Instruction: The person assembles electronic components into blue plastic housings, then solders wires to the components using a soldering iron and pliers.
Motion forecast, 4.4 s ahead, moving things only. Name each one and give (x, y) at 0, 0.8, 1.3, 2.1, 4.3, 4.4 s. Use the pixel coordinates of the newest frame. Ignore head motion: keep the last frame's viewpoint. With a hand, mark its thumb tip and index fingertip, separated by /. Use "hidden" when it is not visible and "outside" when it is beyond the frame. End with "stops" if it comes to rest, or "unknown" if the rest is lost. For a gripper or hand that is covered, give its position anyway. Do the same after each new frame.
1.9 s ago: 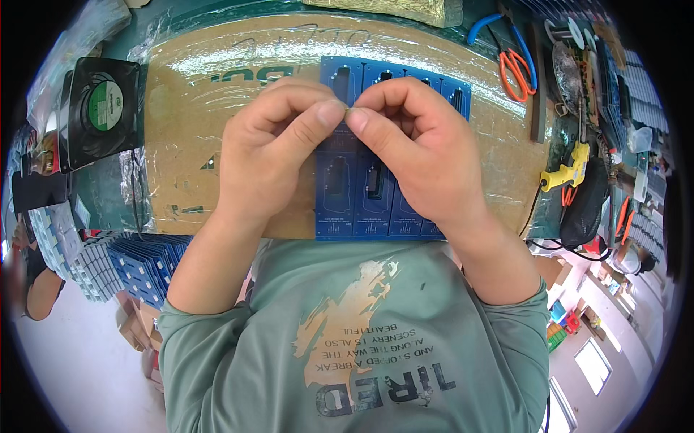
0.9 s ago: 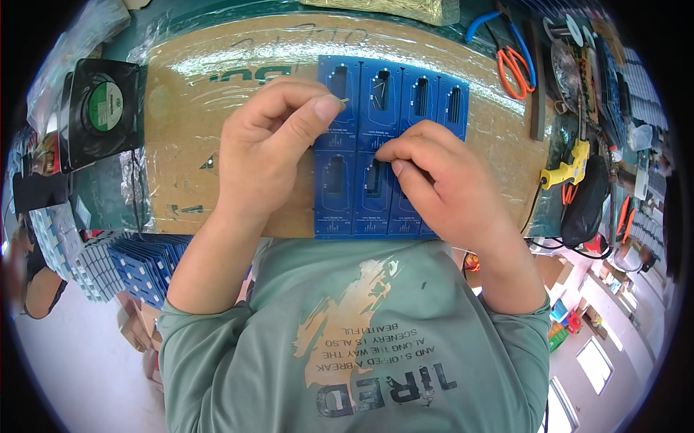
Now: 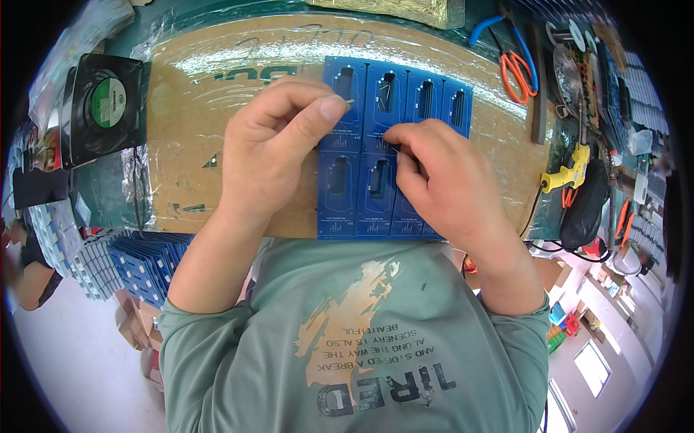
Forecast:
right hand: (406, 156)/(397, 142) (395, 159)/(392, 151) (394, 158)/(393, 151) (389, 160)/(392, 148) (423, 197)/(411, 174) (422, 198)/(410, 174)

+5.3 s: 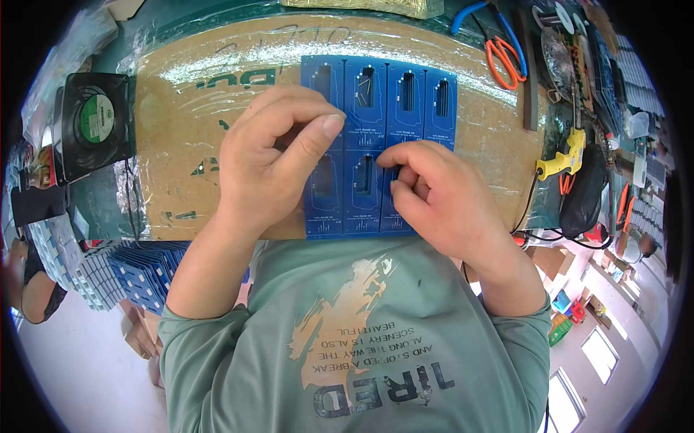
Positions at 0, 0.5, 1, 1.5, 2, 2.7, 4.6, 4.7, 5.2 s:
small bunch of brass pins: hidden hidden hidden hidden outside (399, 90) (418, 107) stops
left hand: (336, 124)/(329, 119) (336, 120)/(329, 115) (307, 7)/outside outside outside (395, 85)/(392, 87) (408, 92)/(412, 99) stops
right hand: (407, 190)/(392, 166) (397, 190)/(403, 180) (461, 144)/(464, 139) (468, 120)/(465, 115) (467, 114)/(460, 108) (470, 124)/(475, 108) (409, 174)/(414, 169) (409, 174)/(413, 170) (406, 171)/(411, 164)

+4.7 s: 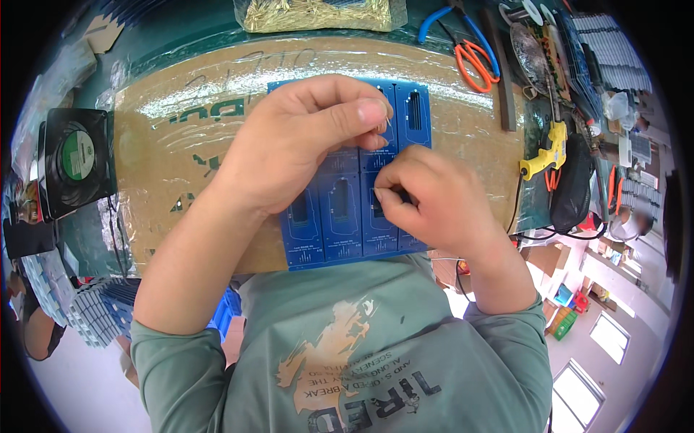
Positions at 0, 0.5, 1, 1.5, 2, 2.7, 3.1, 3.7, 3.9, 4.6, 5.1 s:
small bunch of brass pins: (386, 122) (388, 124) (385, 135) (384, 137) (382, 127) (385, 131) stops
small brass pin: hidden hidden (391, 134) (413, 119) (378, 185) hidden hidden hidden hidden hidden hidden
left hand: (374, 107)/(381, 113) (376, 112)/(381, 118) (379, 116)/(383, 127) (378, 119)/(382, 127) (372, 108)/(378, 115) (378, 113)/(384, 121) stops
right hand: (387, 193)/(391, 189) (384, 191)/(389, 183) (397, 139)/(402, 126) (412, 130)/(412, 112) (395, 191)/(374, 174) (387, 186)/(376, 173) (390, 161)/(396, 142) (402, 177)/(395, 161) (401, 183)/(383, 168) (391, 179)/(385, 171) (391, 186)/(393, 176)

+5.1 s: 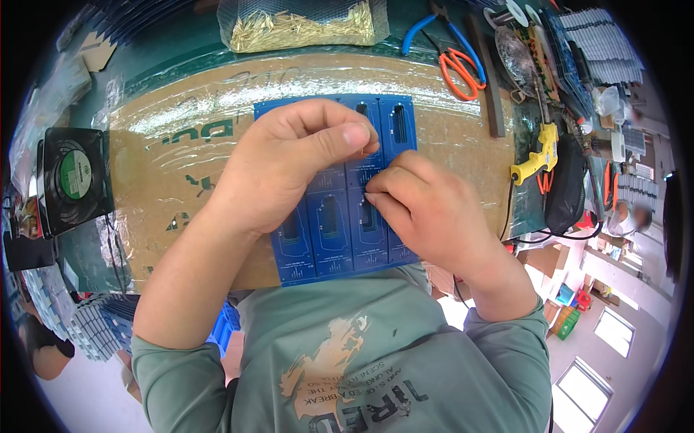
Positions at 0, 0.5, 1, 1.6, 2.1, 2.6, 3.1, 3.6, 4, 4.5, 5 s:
small brass pin: hidden hidden hidden hidden hidden hidden (372, 146) (416, 165) (408, 192) (402, 197) hidden
right hand: (379, 200)/(381, 190) (367, 155)/(364, 153) (414, 189)/(416, 184) (416, 192)/(420, 189) (414, 195)/(421, 188) (399, 181)/(409, 167) (378, 156)/(375, 151) (424, 169)/(423, 164) (422, 199)/(419, 189) (418, 199)/(405, 187) (410, 196)/(402, 183)

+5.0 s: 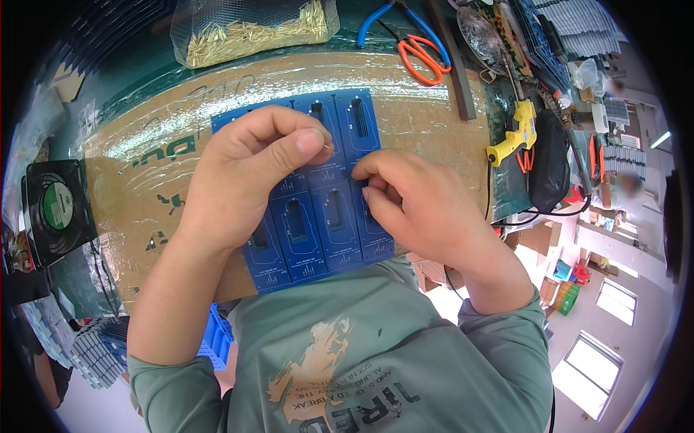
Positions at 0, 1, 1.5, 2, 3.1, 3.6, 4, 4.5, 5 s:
small brass pin: hidden (326, 150) (379, 163) (366, 195) hidden hidden hidden hidden hidden
small brass pin: hidden hidden hidden hidden hidden hidden (375, 132) (367, 168) (365, 210)
left hand: (311, 135)/(321, 141) (313, 136)/(320, 140) (308, 132)/(316, 139) (311, 133)/(319, 136) (306, 160)/(305, 145) (306, 163)/(307, 150) (309, 151)/(308, 145) (313, 150)/(314, 140) (314, 145)/(314, 142)
right hand: (378, 190)/(369, 178) (338, 156)/(342, 140) (387, 165)/(398, 153) (381, 197)/(368, 184) (341, 171)/(325, 143) (334, 169)/(335, 156) (385, 132)/(368, 133) (382, 165)/(382, 160) (375, 211)/(378, 205)

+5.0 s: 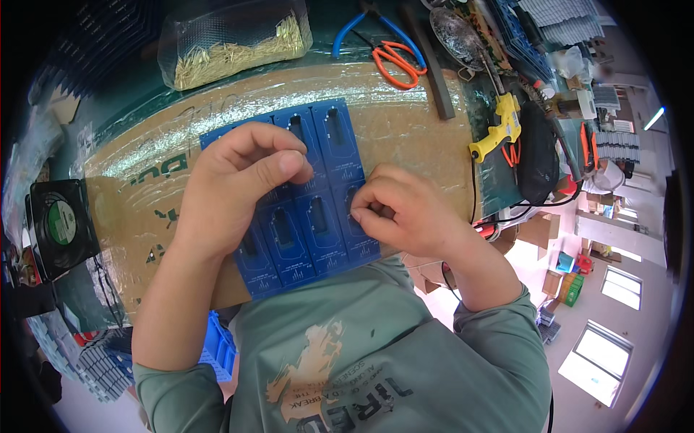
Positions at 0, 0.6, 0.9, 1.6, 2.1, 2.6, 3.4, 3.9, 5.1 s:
left hand: (294, 156)/(295, 153) (292, 155)/(295, 151) (286, 137)/(291, 129) (245, 40)/(241, 40) (264, 52)/(268, 54) (328, 157)/(327, 156) (203, 13)/(202, 3) (220, 117)/(217, 108) (186, 114)/(185, 101)
right hand: (360, 215)/(362, 208) (360, 210)/(367, 202) (355, 209)/(363, 198) (366, 182)/(374, 179) (366, 181)/(369, 165) (349, 163)/(343, 146) (357, 209)/(359, 200) (355, 216)/(356, 206) (469, 142)/(462, 139)

